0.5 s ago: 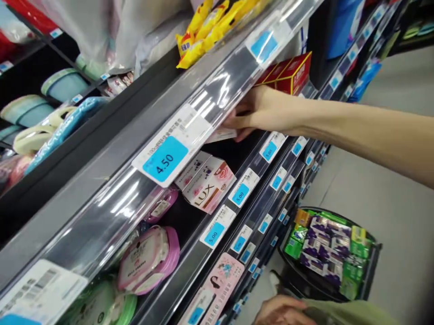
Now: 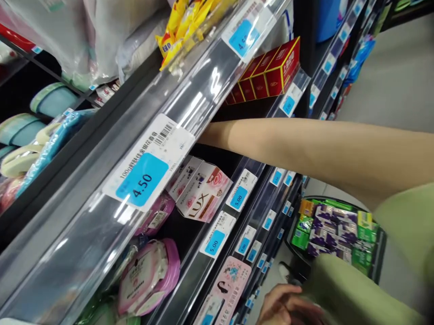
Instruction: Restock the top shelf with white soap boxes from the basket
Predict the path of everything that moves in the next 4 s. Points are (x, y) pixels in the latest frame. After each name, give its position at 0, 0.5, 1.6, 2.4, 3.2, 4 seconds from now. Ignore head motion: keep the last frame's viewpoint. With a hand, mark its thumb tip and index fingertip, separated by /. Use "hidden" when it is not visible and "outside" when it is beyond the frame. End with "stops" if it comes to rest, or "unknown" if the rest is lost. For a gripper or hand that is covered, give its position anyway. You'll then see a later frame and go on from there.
purple and white LUX soap box: hidden hidden hidden (345, 249) (346, 245) (363, 265)
purple and white LUX soap box: hidden hidden hidden (325, 241) (323, 232) (326, 241)
left hand: (284, 313)/(296, 287) (291, 307)/(304, 289) (337, 267)/(335, 267) (317, 234)/(311, 227) (328, 237)/(316, 221) (318, 244)/(320, 234)

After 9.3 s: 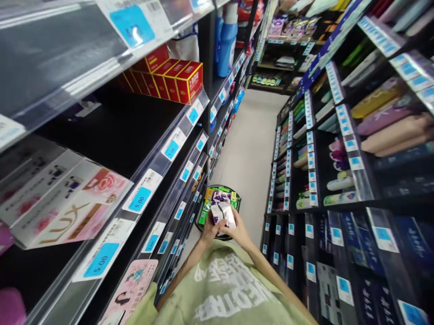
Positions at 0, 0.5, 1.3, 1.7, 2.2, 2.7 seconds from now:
purple and white LUX soap box: (227, 216) (231, 213) (231, 210) (247, 206) (247, 208) (236, 204)
purple and white LUX soap box: (217, 215) (204, 229) (206, 224) (207, 225) stops
left hand: (225, 220)/(218, 209) (208, 229)/(210, 219) stops
right hand: (220, 230)/(225, 206) (234, 212)/(232, 209) (239, 201)/(229, 202) (230, 212)/(231, 204) (231, 212)/(232, 206) (241, 201)/(234, 200)

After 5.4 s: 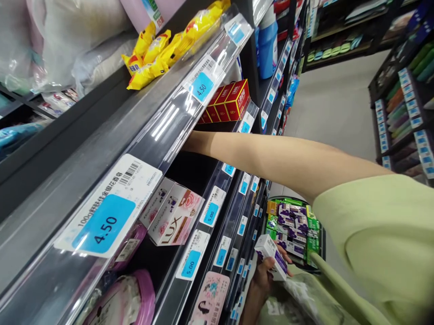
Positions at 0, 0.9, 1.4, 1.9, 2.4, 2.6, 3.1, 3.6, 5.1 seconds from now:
purple and white LUX soap box: (272, 255) (269, 251) (278, 247) (288, 235) (293, 235) (292, 235) (284, 233) (307, 237) (295, 248)
left hand: (271, 260)/(272, 244) (272, 253)/(276, 245) (271, 242)/(285, 238) (279, 240)/(279, 230) (291, 244)/(288, 232) (290, 244)/(287, 232) (284, 240)/(279, 233) (296, 255)/(313, 254) (294, 261)/(295, 257)

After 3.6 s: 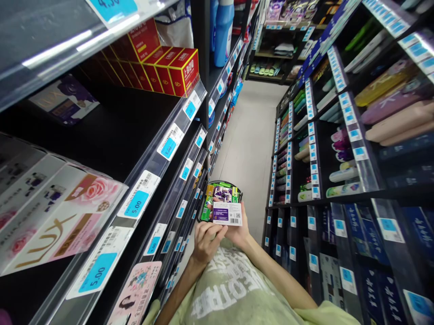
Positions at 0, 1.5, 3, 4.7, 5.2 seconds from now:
purple and white LUX soap box: (227, 214) (218, 223) (218, 199) hidden hidden
left hand: (218, 230)/(229, 227) (217, 234)/(217, 231) (200, 234)/(202, 221) (204, 238)/(211, 238) (208, 236)/(214, 235)
right hand: (236, 201)/(215, 202) (233, 213)/(211, 209) (225, 207)/(221, 193) unknown

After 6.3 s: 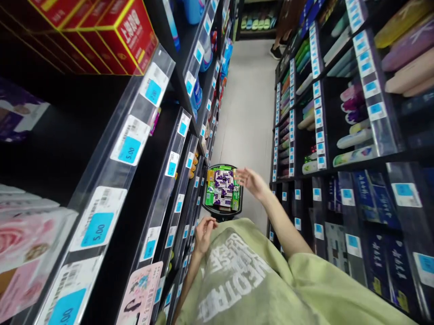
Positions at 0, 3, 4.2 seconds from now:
green Darlie toothpaste box: hidden (205, 203) (203, 215)
left hand: (212, 221)/(215, 221) (213, 207)/(212, 203) (209, 212)/(206, 215)

